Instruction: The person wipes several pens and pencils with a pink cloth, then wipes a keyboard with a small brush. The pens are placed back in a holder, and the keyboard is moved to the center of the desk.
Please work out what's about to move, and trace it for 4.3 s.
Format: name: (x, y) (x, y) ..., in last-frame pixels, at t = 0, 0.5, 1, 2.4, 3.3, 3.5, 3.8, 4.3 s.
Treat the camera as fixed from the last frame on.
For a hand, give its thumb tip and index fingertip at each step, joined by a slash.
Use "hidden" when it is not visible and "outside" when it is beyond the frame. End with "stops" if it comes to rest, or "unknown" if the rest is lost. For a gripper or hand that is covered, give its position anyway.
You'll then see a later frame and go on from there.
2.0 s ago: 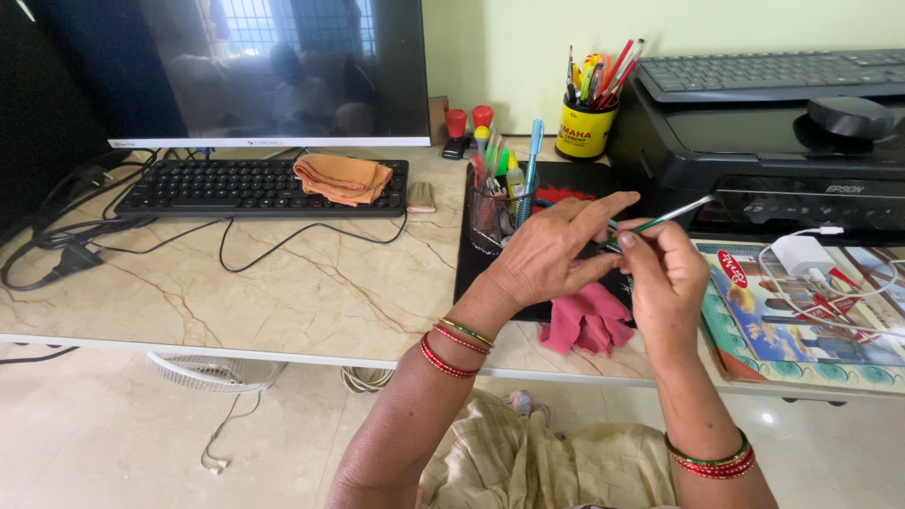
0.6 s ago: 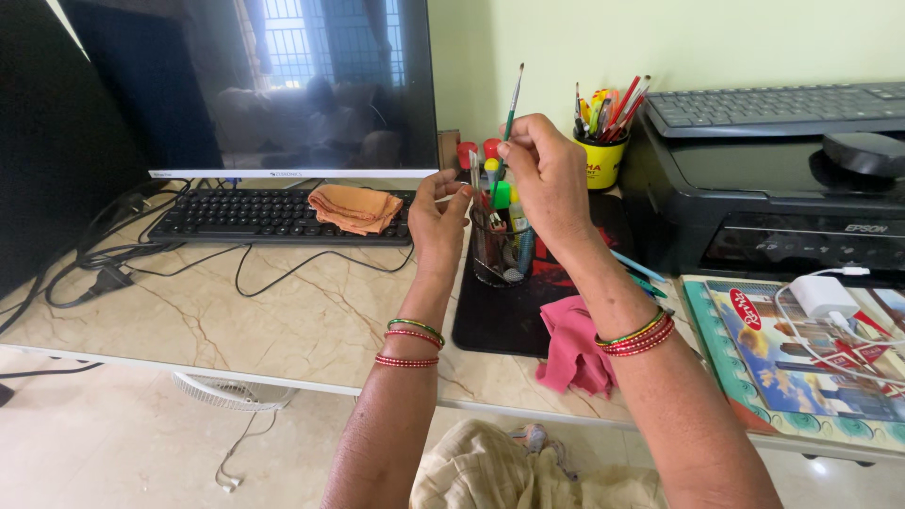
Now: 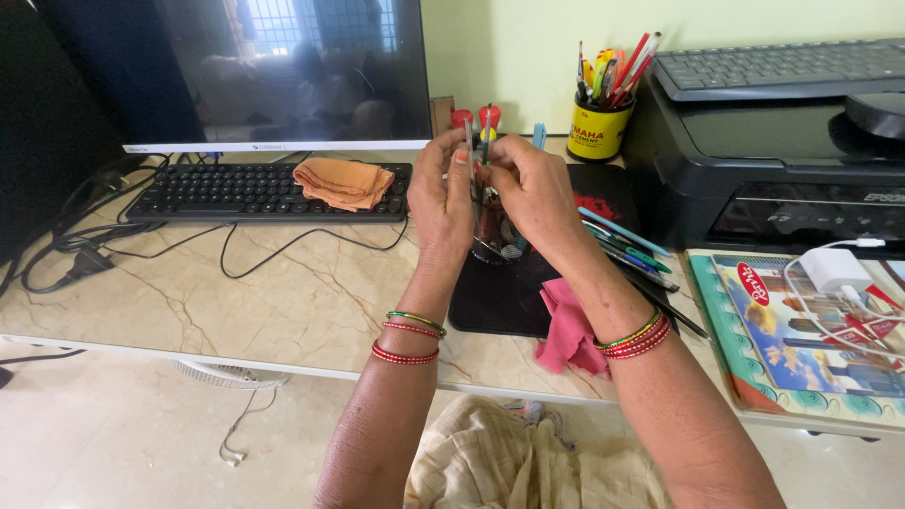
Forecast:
green-handled paintbrush: (485, 150) (480, 175) (480, 175) (480, 175) hidden hidden hidden hidden
pink cloth: (570, 331) (570, 331) (558, 350) (564, 375) (611, 314) (606, 319) (599, 327) (602, 317)
slim silver pen: (674, 312) (674, 312) (674, 312) (670, 309) (616, 273) stops
left hand: (460, 150)/(459, 134) (456, 157)/(430, 123) (599, 263)/(601, 248) (607, 294)/(606, 281) (604, 271)/(593, 265) (610, 272)/(587, 276) (617, 282)/(599, 285) (605, 265)/(598, 265)
right hand: (487, 167)/(489, 158) (498, 170)/(502, 155) (564, 313)/(569, 299) (553, 368)/(563, 355) (606, 299)/(627, 274) (604, 300)/(622, 278) (599, 302)/(617, 280) (610, 299)/(620, 281)

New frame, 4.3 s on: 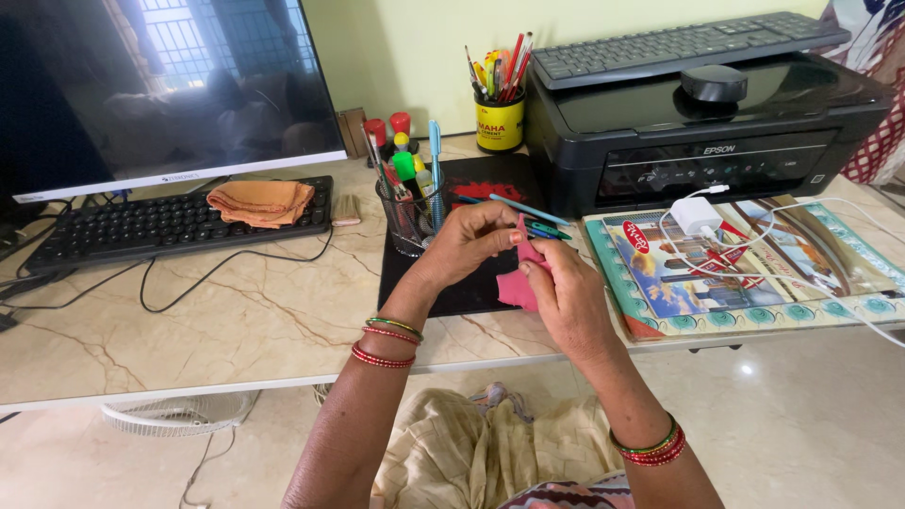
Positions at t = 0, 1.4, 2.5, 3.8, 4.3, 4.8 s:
pink cloth: (519, 279) (518, 283) (527, 270) (542, 275) (526, 280) (523, 288)
slim silver pen: (520, 238) (517, 237) (479, 240) (521, 239) (522, 231) hidden
left hand: (519, 237)/(515, 238) (504, 219)/(509, 204) (500, 207)/(497, 180) (510, 225)/(516, 226) (519, 233)/(526, 219) (536, 249)/(525, 243)
right hand: (526, 264)/(532, 247) (526, 268)/(531, 261) (537, 257)/(545, 245) (552, 252)/(558, 231) (532, 268)/(533, 251) (525, 274)/(536, 265)

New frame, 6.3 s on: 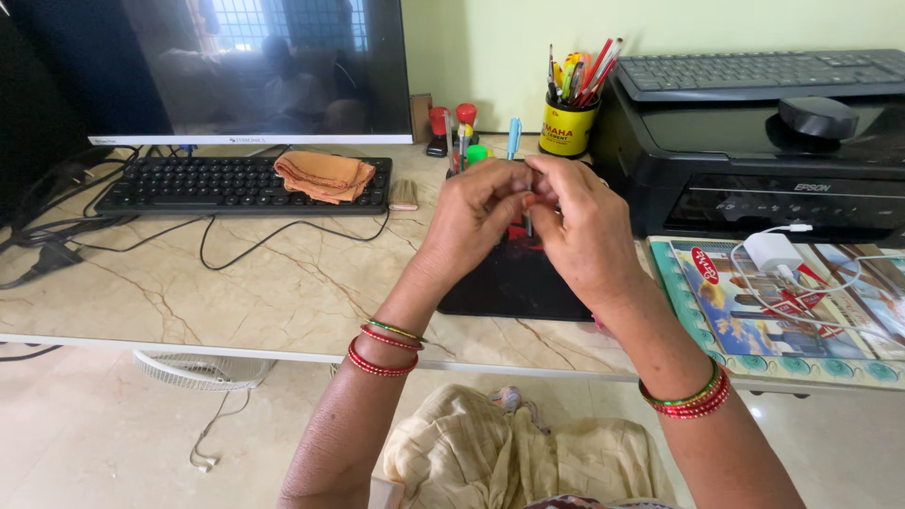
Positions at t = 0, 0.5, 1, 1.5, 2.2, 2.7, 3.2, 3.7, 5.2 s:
pink cloth: (600, 325) (600, 325) (600, 325) (600, 325) (600, 325) (583, 307) (615, 327) (618, 325) (658, 252)
slim silver pen: (527, 215) (479, 139) (440, 152) (441, 171) (435, 152) hidden hidden hidden hidden
black pen with clear cap: hidden hidden hidden hidden hidden (600, 263) (600, 263) (600, 263) (639, 191)
left hand: (526, 199)/(528, 179) (422, 169)/(417, 135) (425, 184)/(430, 148) (431, 183)/(432, 151) (441, 179)/(436, 168) (514, 246)/(519, 246) (562, 244)/(577, 235) (560, 244)/(574, 232) (598, 220)/(597, 216)
right hand: (535, 203)/(534, 160) (482, 134)/(485, 108) (457, 160)/(450, 134) (459, 183)/(456, 163) (469, 170)/(467, 151) (595, 312)/(604, 292) (621, 317)/(611, 297) (625, 319)/(617, 305) (696, 212)/(679, 189)

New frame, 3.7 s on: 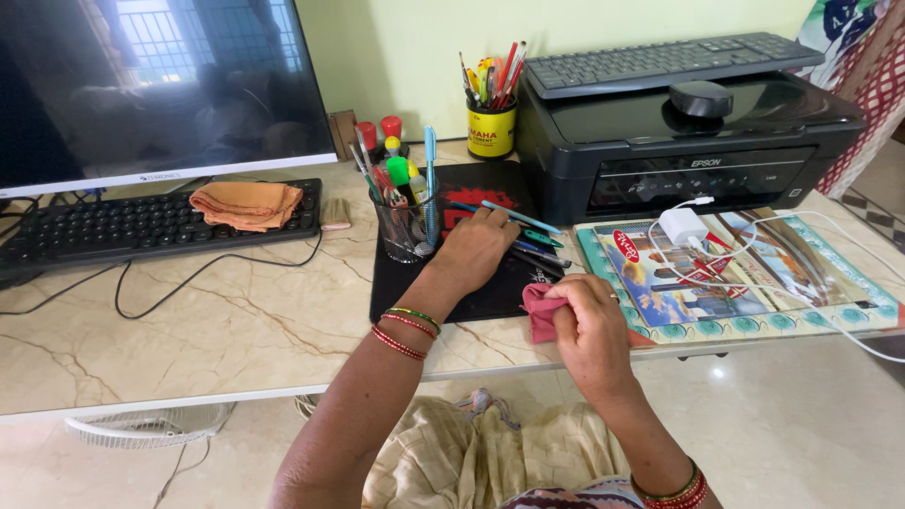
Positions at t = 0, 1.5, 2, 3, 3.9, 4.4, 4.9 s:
pink cloth: (543, 310) (565, 237) (516, 271) (556, 263) (560, 219) (570, 236) (567, 241)
black pen with clear cap: (537, 257) (559, 183) (528, 186) (512, 166) (544, 219) (556, 217) (554, 214)
left hand: (500, 242)/(512, 229) (527, 215)/(527, 211) (534, 218)/(524, 214) (514, 194)/(512, 203) (540, 235)/(544, 212) (534, 230)/(524, 228) (532, 229)/(530, 217)
right hand: (564, 304)/(555, 292) (610, 197)/(594, 178) (516, 260)/(532, 207) (587, 233)/(581, 233) (586, 201)/(615, 176) (599, 200)/(595, 190) (602, 202)/(588, 194)

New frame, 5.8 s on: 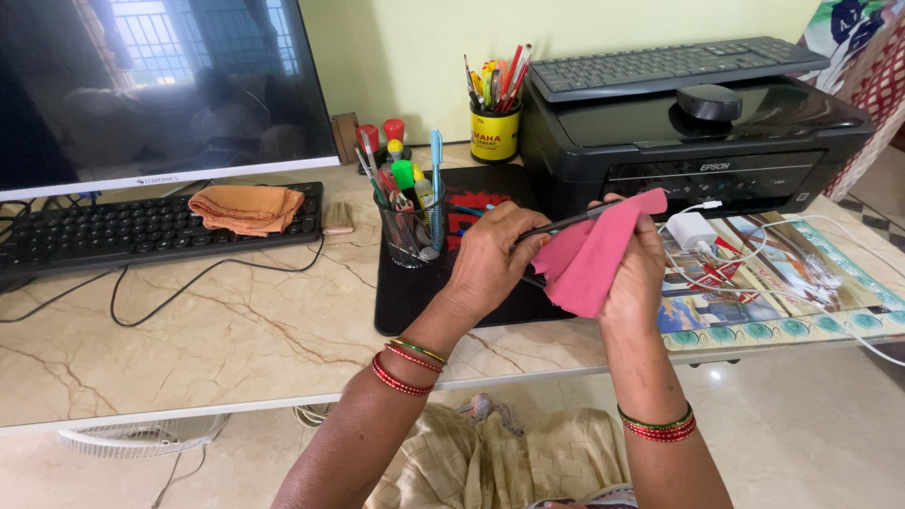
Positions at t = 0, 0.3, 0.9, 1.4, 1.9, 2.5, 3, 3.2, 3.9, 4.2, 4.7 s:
pink cloth: (591, 256) (588, 245) (592, 251) (589, 252) (558, 261) (538, 264) (542, 282) (541, 291) stops
black pen with clear cap: (568, 221) (574, 211) (592, 228) (598, 221) (567, 205) (533, 214) (540, 224) (539, 223) (528, 215) stops
left hand: (545, 240)/(543, 225) (548, 236)/(544, 219) (550, 254)/(552, 252) (547, 252)/(551, 252) (526, 211)/(524, 200) (531, 211)/(525, 205) (534, 227)/(546, 211) (534, 226)/(545, 206) (532, 215)/(531, 203) (531, 217)/(540, 185) (529, 217)/(532, 192)
right hand: (617, 216)/(616, 202) (596, 220)/(597, 205) (612, 221)/(606, 208) (595, 226)/(591, 212) (573, 237)/(568, 217) (551, 244)/(556, 221) (557, 236)/(559, 237) (565, 237)/(561, 234) (545, 249)/(554, 234) stops

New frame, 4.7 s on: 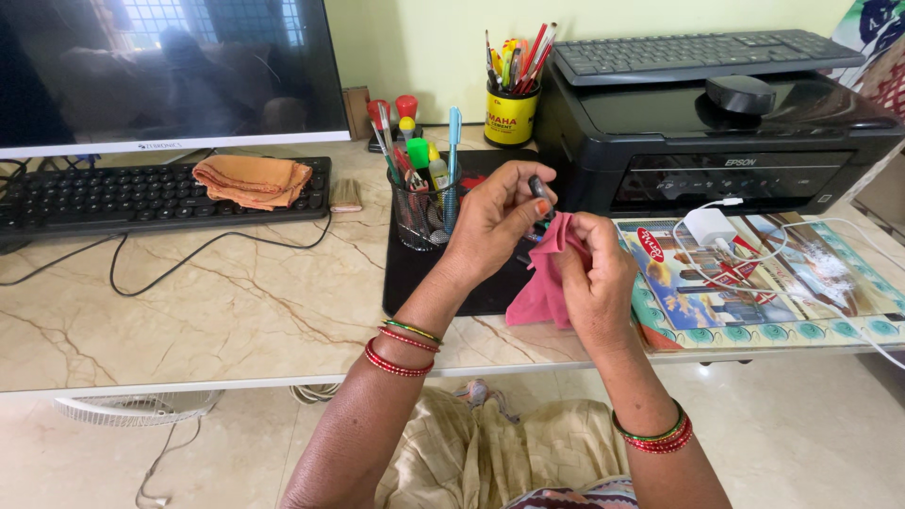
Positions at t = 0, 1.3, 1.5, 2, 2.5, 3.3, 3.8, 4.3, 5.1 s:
pink cloth: (546, 277) (539, 281) (539, 283) (540, 282) (535, 284) stops
black pen with clear cap: (542, 201) (534, 208) (539, 210) (537, 205) (519, 193) (541, 206) (518, 200) (537, 215) (513, 197)
left hand: (544, 204)/(548, 177) (548, 205)/(524, 206) (556, 215)/(530, 213) (559, 208)/(529, 211) (518, 179)/(512, 158) (540, 208)/(547, 195) (520, 187)/(502, 183) (552, 225)/(532, 221) (516, 186)/(511, 187)
right hand: (562, 240)/(569, 223) (554, 242)/(555, 225) (555, 238)/(556, 226) (555, 241)/(556, 228) (556, 249)/(550, 225) (554, 242)/(555, 226) (551, 250)/(547, 227) stops

